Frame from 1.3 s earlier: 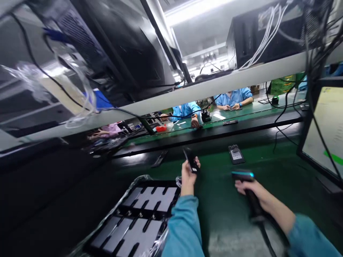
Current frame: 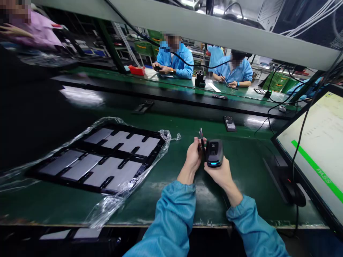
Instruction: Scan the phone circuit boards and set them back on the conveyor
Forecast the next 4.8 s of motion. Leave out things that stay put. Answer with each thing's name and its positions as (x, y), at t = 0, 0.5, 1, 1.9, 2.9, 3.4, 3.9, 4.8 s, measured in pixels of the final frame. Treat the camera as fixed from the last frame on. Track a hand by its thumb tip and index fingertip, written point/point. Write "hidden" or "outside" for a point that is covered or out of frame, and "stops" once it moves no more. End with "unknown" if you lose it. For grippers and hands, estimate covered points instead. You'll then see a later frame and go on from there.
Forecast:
black handheld barcode scanner: (214, 153) (226, 173) (224, 175) (230, 169) (236, 172) (221, 183) (222, 182) (225, 161)
open-backed black phone: (202, 145) (208, 157) (208, 159) (208, 161) (208, 160) (212, 154) (211, 154) (215, 188)
left hand: (197, 137)/(205, 141) (212, 149)/(204, 137) (210, 148)/(205, 142) (205, 148)/(204, 146) (207, 150)/(199, 143) (211, 152)/(201, 143) (211, 150)/(202, 142) (172, 142)/(173, 140)
right hand: (205, 165)/(210, 158) (220, 180)/(225, 178) (220, 189)/(222, 186) (218, 181)/(223, 184) (224, 185)/(229, 194) (216, 196)/(218, 192) (216, 197)/(216, 191) (217, 165)/(213, 163)

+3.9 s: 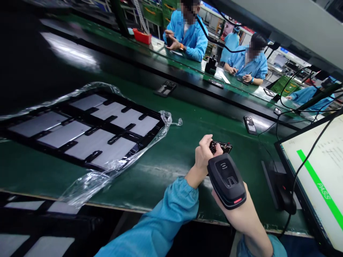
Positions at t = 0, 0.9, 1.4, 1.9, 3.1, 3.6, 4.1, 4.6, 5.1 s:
black handheld barcode scanner: (227, 181) (229, 158) (220, 161) (226, 162) (247, 175) (249, 184) (251, 196) (255, 213) (248, 208)
open-backed black phone: (221, 149) (218, 187) (236, 197) (244, 196) (243, 185) (257, 132) stops
open-backed black phone: (166, 89) (166, 89) (166, 89) (166, 89) (166, 89) (166, 89) (218, 103) (267, 191) (256, 187)
flat silver phone battery: (88, 102) hidden hidden (214, 144) (244, 188) (258, 135) stops
left hand: (217, 144)/(210, 133) (175, 127)/(176, 125) unknown
right hand: (218, 196)/(219, 190) (221, 162)/(216, 158) (219, 171)/(214, 165) (220, 177)/(217, 170) (239, 185)/(237, 170) unknown

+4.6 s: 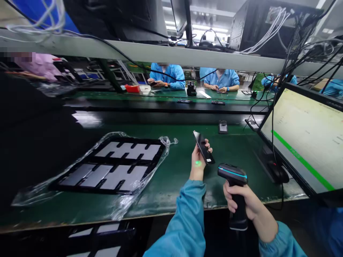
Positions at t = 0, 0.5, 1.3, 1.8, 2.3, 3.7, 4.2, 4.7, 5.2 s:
black handheld barcode scanner: (233, 177) (231, 178) (225, 186) (227, 186) (216, 178) (218, 172) (224, 173) (210, 184) (212, 184)
open-backed black phone: (204, 147) (203, 156) (203, 160) (201, 162) (207, 163) (202, 161) (204, 162) (207, 158) (208, 157)
left hand: (199, 142)/(205, 139) (196, 147)/(204, 142) (202, 151)/(207, 147) (200, 149)/(210, 150) (207, 153)/(207, 156) (198, 154)/(198, 155) (199, 155)/(197, 155) (205, 155)/(200, 154) (205, 155)/(197, 152)
right hand: (229, 190)/(231, 193) (229, 196)/(229, 195) (221, 203)/(222, 203) (224, 203)/(224, 204) (211, 189)/(212, 184) (206, 182)/(212, 184) (212, 185)/(216, 190) (206, 197)/(207, 191) (207, 196)/(208, 193)

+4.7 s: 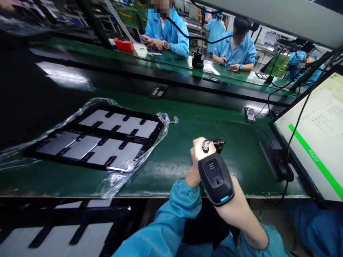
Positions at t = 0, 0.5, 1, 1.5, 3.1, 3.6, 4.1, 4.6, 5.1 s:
black handheld barcode scanner: (216, 179) (219, 180) (221, 180) (221, 176) (216, 144) (216, 145) (214, 147) (225, 141) (231, 158)
open-backed black phone: (214, 148) (216, 147) (218, 148) (219, 146) (209, 168) (212, 168) (216, 170) (217, 165) (224, 171)
flat silver phone battery: (58, 143) (58, 143) (58, 143) (58, 143) hidden hidden (190, 135) (216, 164) (224, 172)
left hand: (211, 143)/(205, 141) (211, 143)/(202, 138) (212, 142)/(202, 137) (213, 140)/(202, 135) (105, 140)/(104, 134) (96, 138)/(94, 132) (190, 128)/(189, 124) (211, 156)/(211, 151) (209, 165)/(202, 153)
right hand: (211, 194)/(212, 187) (211, 192)/(214, 189) (212, 192)/(213, 188) (211, 188)/(214, 183) (212, 149)/(208, 149) (213, 152)/(209, 150) (210, 158)/(206, 154) (220, 146)/(218, 143) (228, 164)/(227, 156)

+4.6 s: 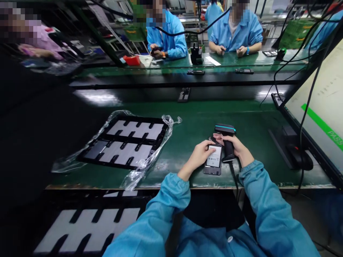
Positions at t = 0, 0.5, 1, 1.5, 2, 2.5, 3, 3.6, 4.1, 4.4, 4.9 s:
black handheld barcode scanner: (226, 132) (234, 149) (252, 140) (246, 144) (235, 160) (232, 152) (238, 156) (228, 158) (228, 161) (220, 151) (230, 155)
open-backed black phone: (214, 157) (224, 162) (237, 94) stops
open-backed black phone: (184, 94) (184, 94) (184, 94) (186, 97) (207, 126) (215, 134) (218, 137) (219, 142) (221, 142) (224, 134) (219, 141)
flat silver phone battery: (214, 156) (224, 163) (237, 96) stops
left hand: (214, 149)/(214, 144) (214, 158)/(207, 147) (218, 97)/(208, 91) (187, 88)/(196, 94) (198, 125)/(211, 119) (218, 126)/(215, 125) (219, 128)/(216, 127) (214, 125)/(218, 135) (210, 125)/(215, 133) (212, 129)/(214, 137) (210, 131)/(207, 139)
right hand: (221, 138)/(219, 135) (230, 155)/(229, 147) (244, 143)/(241, 138) (238, 157)/(235, 156) (228, 178)/(229, 174) (224, 164)/(229, 163) (228, 166)/(231, 166) (225, 170)/(229, 170) (225, 173)/(226, 171) (216, 164)/(217, 160) (217, 166)/(223, 167)

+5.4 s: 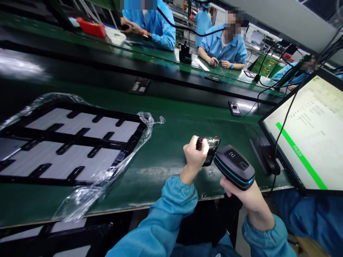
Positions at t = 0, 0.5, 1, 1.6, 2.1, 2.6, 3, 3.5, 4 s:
black handheld barcode scanner: (234, 168) (229, 168) (233, 168) (235, 168) (229, 146) (234, 147) (235, 148) (227, 143) (226, 143)
open-backed black phone: (209, 150) (209, 144) (210, 144) (209, 150) (202, 162) (202, 160) (202, 161) (205, 163) (206, 163)
left hand: (204, 140)/(201, 146) (204, 141)/(203, 144) (205, 142)/(203, 145) (205, 141)/(204, 143) (209, 148)/(208, 148) (212, 145)/(208, 149) (212, 145)/(207, 148) (214, 147)/(208, 146) (215, 148)/(208, 146)
right hand: (220, 181)/(225, 186) (215, 183)/(221, 186) (220, 182)/(226, 185) (223, 185)/(229, 188) (231, 158)/(227, 155) (236, 162)/(232, 158) (237, 162)/(233, 158) (228, 158)/(227, 156) (226, 159)/(227, 156)

